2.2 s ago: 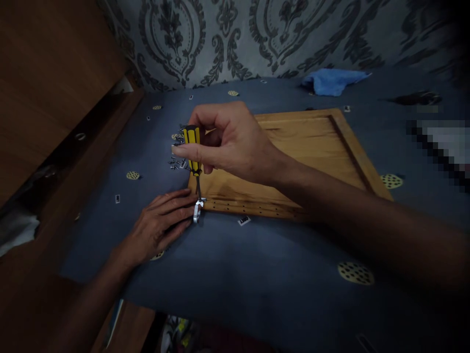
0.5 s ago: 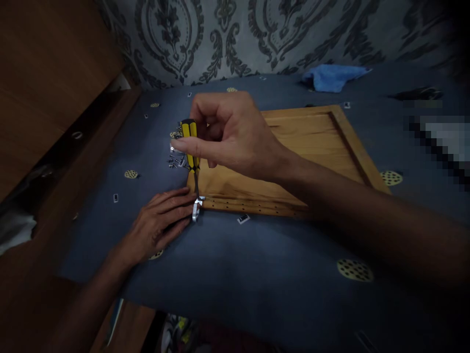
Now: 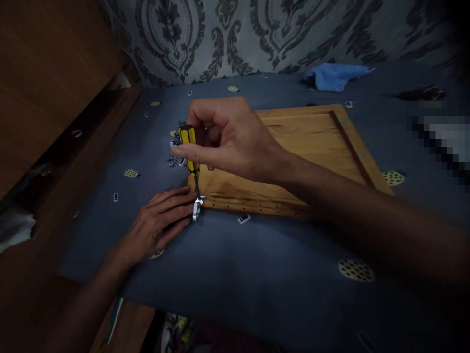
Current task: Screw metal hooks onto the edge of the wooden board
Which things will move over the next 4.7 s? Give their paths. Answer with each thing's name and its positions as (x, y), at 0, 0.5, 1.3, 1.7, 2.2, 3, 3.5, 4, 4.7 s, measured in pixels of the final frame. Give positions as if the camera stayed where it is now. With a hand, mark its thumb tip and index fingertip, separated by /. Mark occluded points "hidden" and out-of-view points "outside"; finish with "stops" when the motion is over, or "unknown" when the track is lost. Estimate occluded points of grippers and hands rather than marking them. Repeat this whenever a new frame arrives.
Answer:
yellow and black screwdriver: (192, 164) (191, 165) (194, 163) (193, 166) (194, 167) (190, 170) (187, 167) (191, 167) (185, 170)
right hand: (169, 146)/(203, 138) (183, 159)/(175, 157) (169, 142)/(204, 140) (168, 149)/(201, 142) (181, 161)/(176, 163) (154, 157)/(200, 153) (146, 151)/(197, 156) (150, 146)/(193, 152) (153, 156)/(186, 161)

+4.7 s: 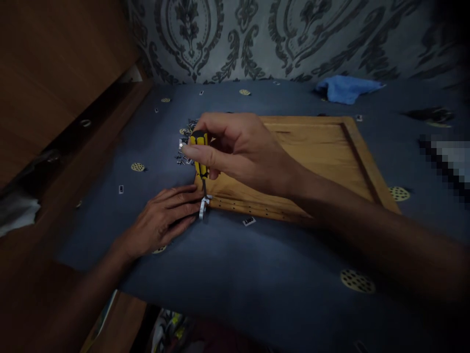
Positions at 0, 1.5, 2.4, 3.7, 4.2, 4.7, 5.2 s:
right hand: (173, 150)/(202, 159) (175, 156)/(211, 156) (183, 148)/(216, 152) (178, 166)/(207, 175) (183, 165)/(205, 175) (176, 160)/(206, 173) (178, 166)/(210, 178)

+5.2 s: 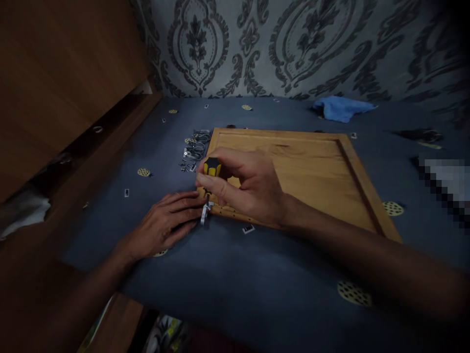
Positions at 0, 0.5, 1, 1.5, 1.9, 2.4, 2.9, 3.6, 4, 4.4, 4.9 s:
yellow and black screwdriver: (210, 180) (230, 171) (239, 201) (245, 212) (248, 204) (248, 204) (249, 187) (242, 186) (233, 184) (217, 172) (215, 168)
left hand: (196, 221)/(208, 214) (193, 221)/(208, 215) (183, 222)/(201, 214) (195, 220)/(210, 212) (193, 220)/(209, 213) (207, 232)/(210, 201) (209, 225)/(209, 203) stops
right hand: (188, 174)/(214, 186) (214, 161)/(224, 172) (227, 203)/(227, 201) (244, 214)/(234, 205) (251, 205)/(238, 198) (251, 208)/(240, 197) (259, 184)/(237, 184) (244, 181)/(229, 188) (225, 180)/(220, 188) (200, 168)/(215, 186) (202, 165)/(217, 183)

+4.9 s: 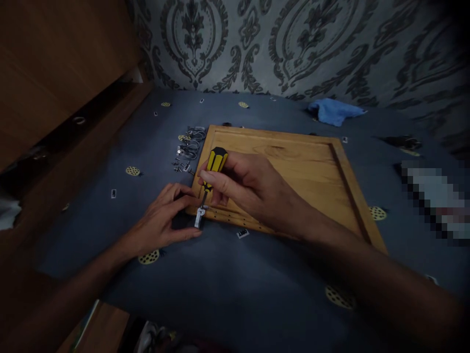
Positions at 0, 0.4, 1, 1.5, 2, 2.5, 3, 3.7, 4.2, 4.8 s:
yellow and black screwdriver: (211, 174) (207, 179) (214, 173) (224, 174) (239, 172) (247, 181) (245, 182) (239, 191) stops
small metal screw: hidden hidden hidden hidden hidden hidden hidden hidden (210, 176) (223, 196)
left hand: (203, 229)/(203, 206) (203, 229)/(203, 206) (204, 230)/(203, 206) (202, 230)/(201, 198) (199, 228)/(200, 198) (160, 166)/(169, 163) (172, 165)/(175, 167) (167, 169)/(167, 171) (213, 182)/(209, 186) (230, 196)/(221, 197)
right hand: (197, 170)/(213, 190) (189, 180)/(198, 192) (192, 171)/(211, 191) (207, 170)/(220, 184) (236, 157)/(232, 172) (243, 179)/(244, 183) (241, 180)/(244, 183) (242, 186)/(241, 189) (220, 193)/(204, 187) (224, 204)/(217, 212)

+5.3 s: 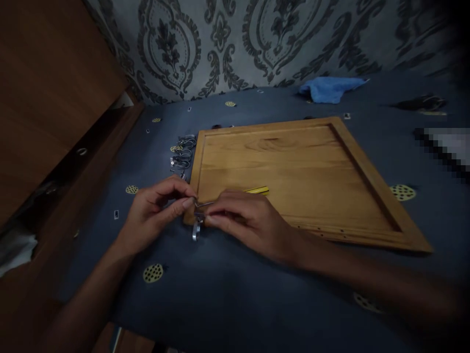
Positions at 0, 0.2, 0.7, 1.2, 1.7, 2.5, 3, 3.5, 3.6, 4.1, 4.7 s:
small metal screw: (196, 202) (194, 205) (200, 213) (200, 215) (200, 216) hidden hidden hidden hidden hidden hidden
left hand: (199, 197)/(195, 200) (198, 205)/(193, 205) (202, 215)/(199, 216) (199, 217)/(201, 219) (200, 218)/(201, 220) (203, 218)/(203, 220) (203, 221)/(203, 220) (195, 240)/(205, 213) (196, 248)/(206, 212) (200, 244)/(208, 214) (200, 242)/(204, 217)
right hand: (204, 215)/(203, 221) (211, 225)/(206, 228) (210, 224)/(205, 225) (211, 225)/(205, 224) (211, 224)/(204, 223) (213, 225)/(200, 219) (212, 228)/(199, 220) stops

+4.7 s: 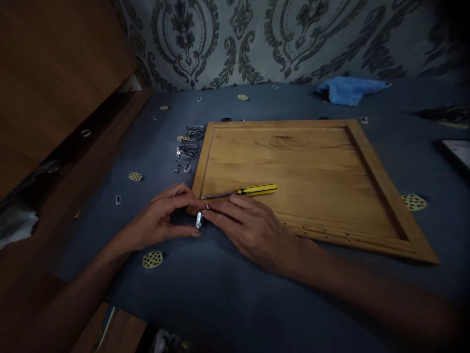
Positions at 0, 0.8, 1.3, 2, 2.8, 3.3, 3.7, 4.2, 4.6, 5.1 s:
yellow and black screwdriver: (241, 191) (241, 191) (244, 192) (265, 191) (257, 199) (254, 201) (255, 201) (254, 200) (253, 201) (248, 206)
right hand: (216, 222)/(202, 212) (220, 217)/(201, 213) (257, 192)/(253, 193) (254, 192)/(265, 196) (251, 200)/(257, 205) (249, 204)/(257, 208) (246, 203)/(256, 207) (249, 201)/(256, 206) (247, 203)/(257, 208) (240, 211)/(249, 216)

